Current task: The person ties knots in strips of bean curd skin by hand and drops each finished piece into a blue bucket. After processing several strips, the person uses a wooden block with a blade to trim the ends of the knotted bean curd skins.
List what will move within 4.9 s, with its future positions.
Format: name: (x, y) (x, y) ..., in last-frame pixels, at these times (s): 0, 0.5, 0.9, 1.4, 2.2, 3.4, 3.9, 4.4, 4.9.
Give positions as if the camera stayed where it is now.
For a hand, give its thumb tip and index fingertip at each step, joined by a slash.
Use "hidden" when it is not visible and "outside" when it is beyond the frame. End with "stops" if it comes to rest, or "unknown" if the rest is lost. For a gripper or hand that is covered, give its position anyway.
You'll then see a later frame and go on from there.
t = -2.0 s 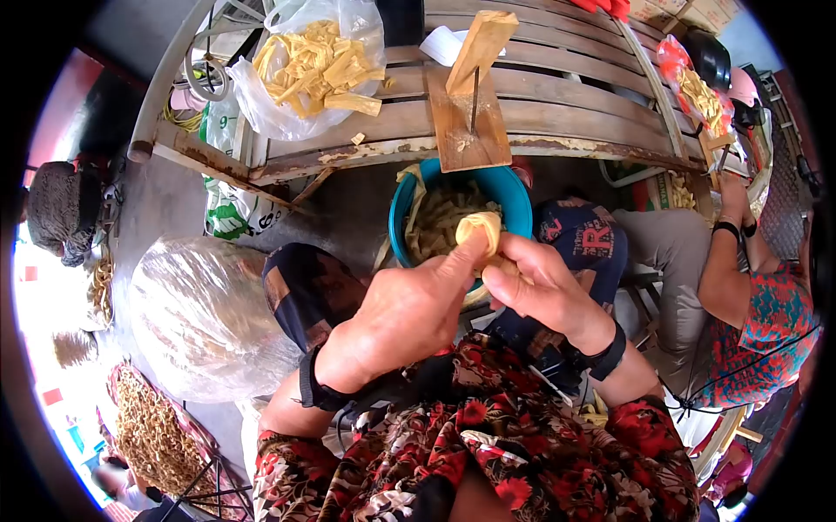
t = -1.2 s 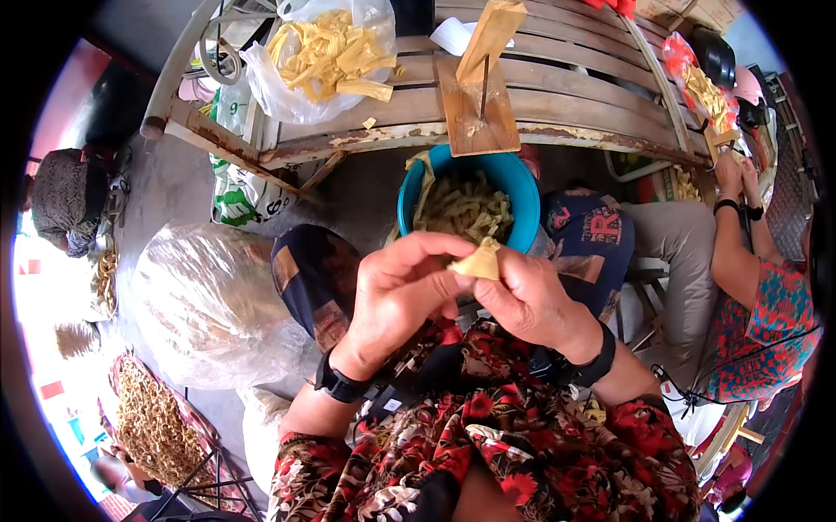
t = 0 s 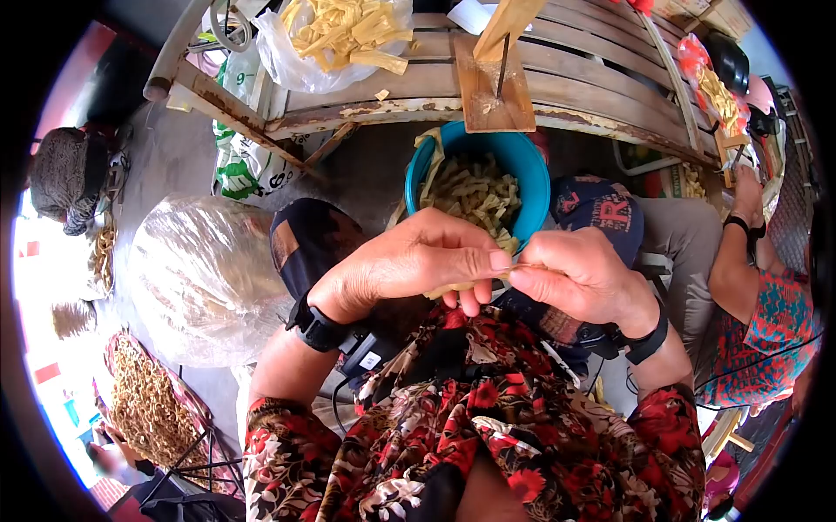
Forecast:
long yellow bean curd skin strip: (486, 268) (486, 277) (510, 207) (508, 83) (505, 80) (481, 196) (559, 40) (388, 217) (530, 235)
left hand: (499, 261)/(500, 274) (447, 295)/(431, 311) (495, 214)/(491, 221) (489, 77)/(478, 91) (495, 74)/(495, 77) (516, 237)/(513, 236) (490, 85)/(528, 61) (339, 156)/(338, 153) (450, 259)/(473, 248)
right hand: (518, 280)/(532, 278) (549, 263)/(557, 269) (538, 207)/(549, 219) (526, 84)/(533, 95) (516, 84)/(519, 91) (519, 207)/(506, 200) (560, 186)/(559, 125) (489, 274)/(477, 281) (608, 229)/(598, 232)

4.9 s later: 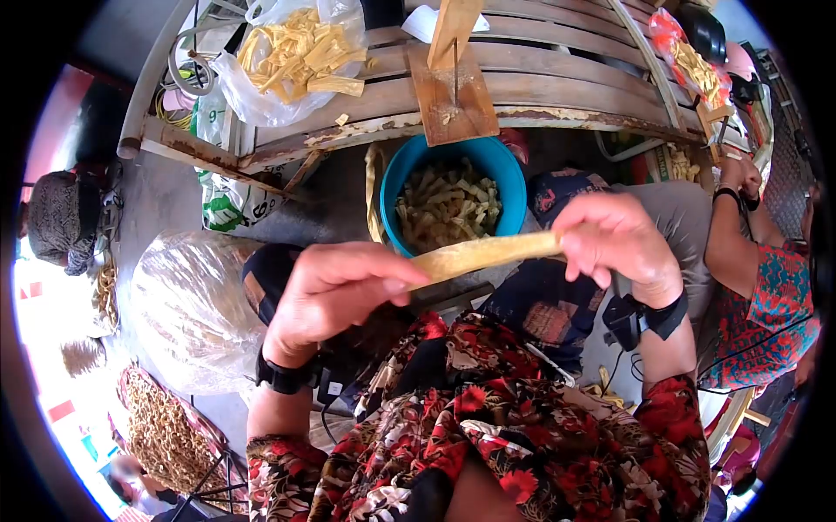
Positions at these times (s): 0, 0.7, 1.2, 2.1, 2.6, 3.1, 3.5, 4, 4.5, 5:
long yellow bean curd skin strip: (477, 254) (473, 271) (477, 259) (480, 214) (465, 227) (456, 83) (482, 107) (456, 189) (482, 192) (479, 190)
left hand: (397, 288)/(419, 274) (478, 261)/(475, 232) (462, 235)/(458, 199) (437, 228)/(439, 216) (417, 233)/(425, 217) (437, 81)/(422, 88) (472, 122)/(476, 96) (454, 190)/(454, 170) (477, 198)/(477, 166) (487, 197)/(489, 211)
right hand: (565, 237)/(556, 241) (486, 244)/(498, 245) (513, 254)/(476, 202) (540, 173)/(503, 214) (506, 223)/(515, 267) (480, 86)/(490, 88) (514, 90)/(502, 99) (520, 160)/(505, 171) (506, 201)/(504, 148) (500, 214)/(508, 229)

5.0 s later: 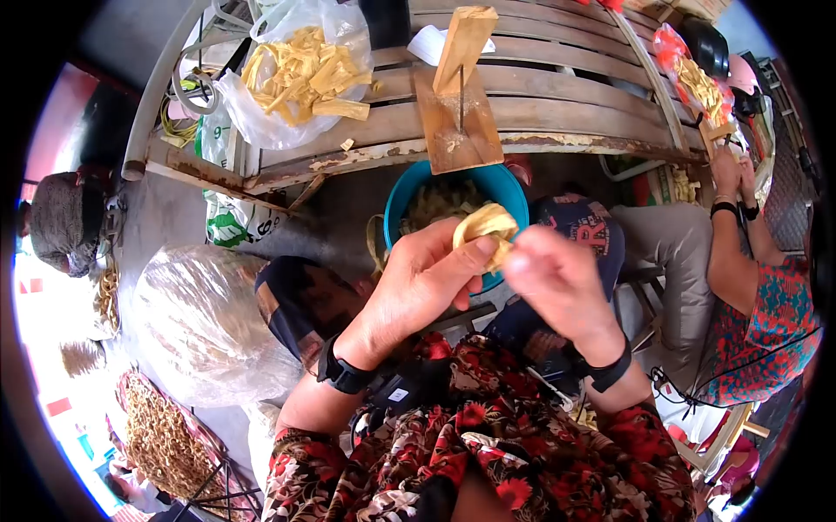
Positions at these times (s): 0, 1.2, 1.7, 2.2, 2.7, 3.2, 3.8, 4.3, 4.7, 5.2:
long yellow bean curd skin strip: (485, 231) (458, 160) (476, 158) (464, 231) (484, 241) (480, 258) (485, 252) (458, 143) (465, 120) (483, 280)
left hand: (492, 241)/(494, 250) (433, 159)/(427, 160) (474, 132)/(467, 134) (442, 231)/(454, 209) (476, 241)/(477, 217) (475, 248)/(489, 269) (441, 257)/(439, 248) (432, 142)/(423, 141) (450, 119)/(441, 130) (470, 248)/(475, 231)
right hand: (504, 256)/(511, 269) (486, 159)/(493, 180) (485, 122)/(482, 131) (521, 207)/(515, 216) (500, 241)/(510, 182) (509, 250)/(507, 204) (529, 213)/(500, 232) (488, 142)/(490, 157) (487, 118)/(501, 126) (541, 277)/(515, 264)

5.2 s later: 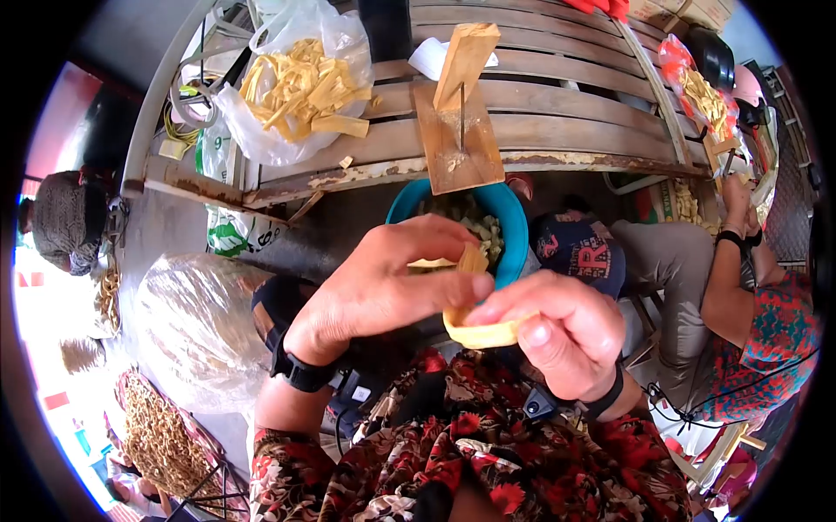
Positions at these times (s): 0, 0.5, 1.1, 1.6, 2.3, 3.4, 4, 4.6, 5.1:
long yellow bean curd skin strip: (473, 320) (467, 285) (475, 308) (474, 298) (461, 168) (495, 294) (513, 345) (484, 320) (490, 310)
left hand: (463, 284)/(468, 265) (468, 267)/(467, 252) (473, 308)/(495, 309) (436, 306)/(437, 298) (434, 172)/(426, 169) (453, 300)/(486, 281) (527, 353)/(523, 295) (463, 284)/(478, 267) (495, 345)/(493, 312)
right hand: (527, 326)/(503, 311) (500, 287)/(520, 246) (509, 311)/(503, 245) (535, 280)/(504, 303) (484, 166)/(490, 177) (600, 286)/(569, 285) (548, 289)/(515, 307) (521, 320)/(495, 262) (505, 329)/(505, 342)

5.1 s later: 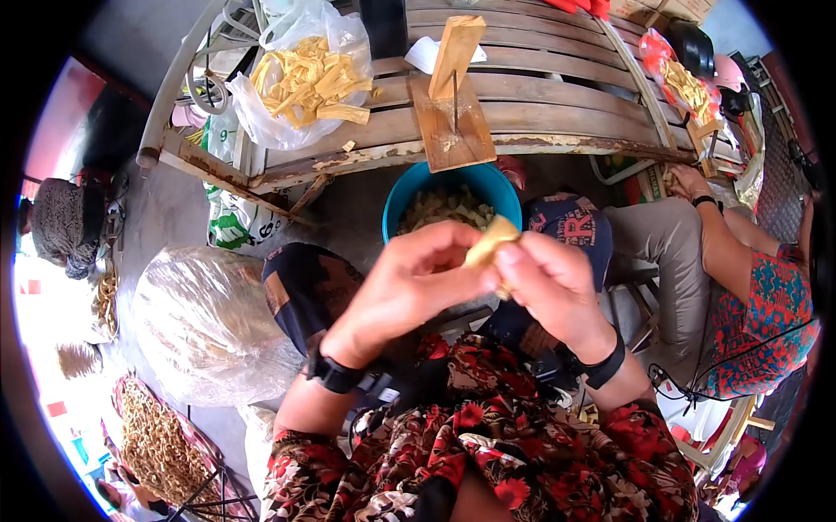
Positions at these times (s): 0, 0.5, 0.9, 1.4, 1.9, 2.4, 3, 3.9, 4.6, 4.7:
long yellow bean curd skin strip: (490, 244) (500, 263) (456, 249) (456, 118) (489, 148) (483, 250) (478, 254) (475, 245) (439, 122) (464, 117)
left hand: (497, 272)/(492, 249) (451, 258)/(453, 236) (415, 248)/(416, 227) (436, 118)/(423, 121) (447, 185)/(453, 191) (478, 241)/(480, 199) (472, 235)/(484, 238) (452, 235)/(454, 224) (430, 119)/(420, 127) (456, 123)/(447, 133)
right hand: (505, 258)/(506, 279) (499, 216)/(459, 269) (496, 259)/(511, 289) (473, 115)/(484, 118) (560, 103)/(540, 122) (498, 207)/(489, 227) (514, 238)/(492, 188) (480, 233)/(481, 271) (486, 117)/(504, 128) (475, 116)/(482, 129)

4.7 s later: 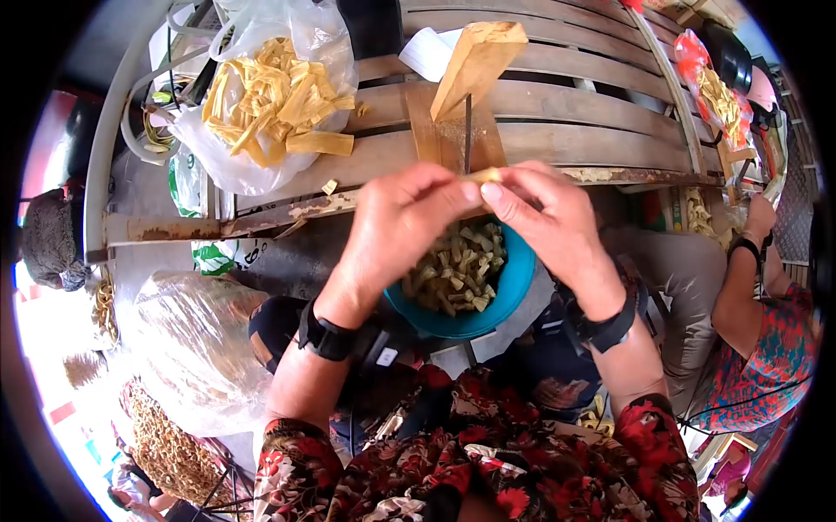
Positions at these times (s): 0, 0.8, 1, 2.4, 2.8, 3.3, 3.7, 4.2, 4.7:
long yellow bean curd skin strip: (481, 179) (503, 421) (485, 376) (533, 423) (469, 284) (446, 164) (554, 322) (478, 369) (492, 382)
left hand: (470, 191)/(456, 196) (507, 426)/(528, 389) (487, 368)/(488, 351) (478, 420)/(483, 406) (427, 280)/(420, 272) (435, 165)/(423, 173) (466, 366)/(469, 337) (474, 358)/(479, 330) (484, 365)/(510, 364)
right hand: (498, 187)/(504, 192) (536, 375)/(519, 377) (534, 391)/(559, 334) (532, 406)/(501, 414) (513, 298)/(511, 319) (515, 164)/(529, 169) (673, 298)/(632, 297) (513, 345)/(522, 319) (528, 379)/(526, 306)

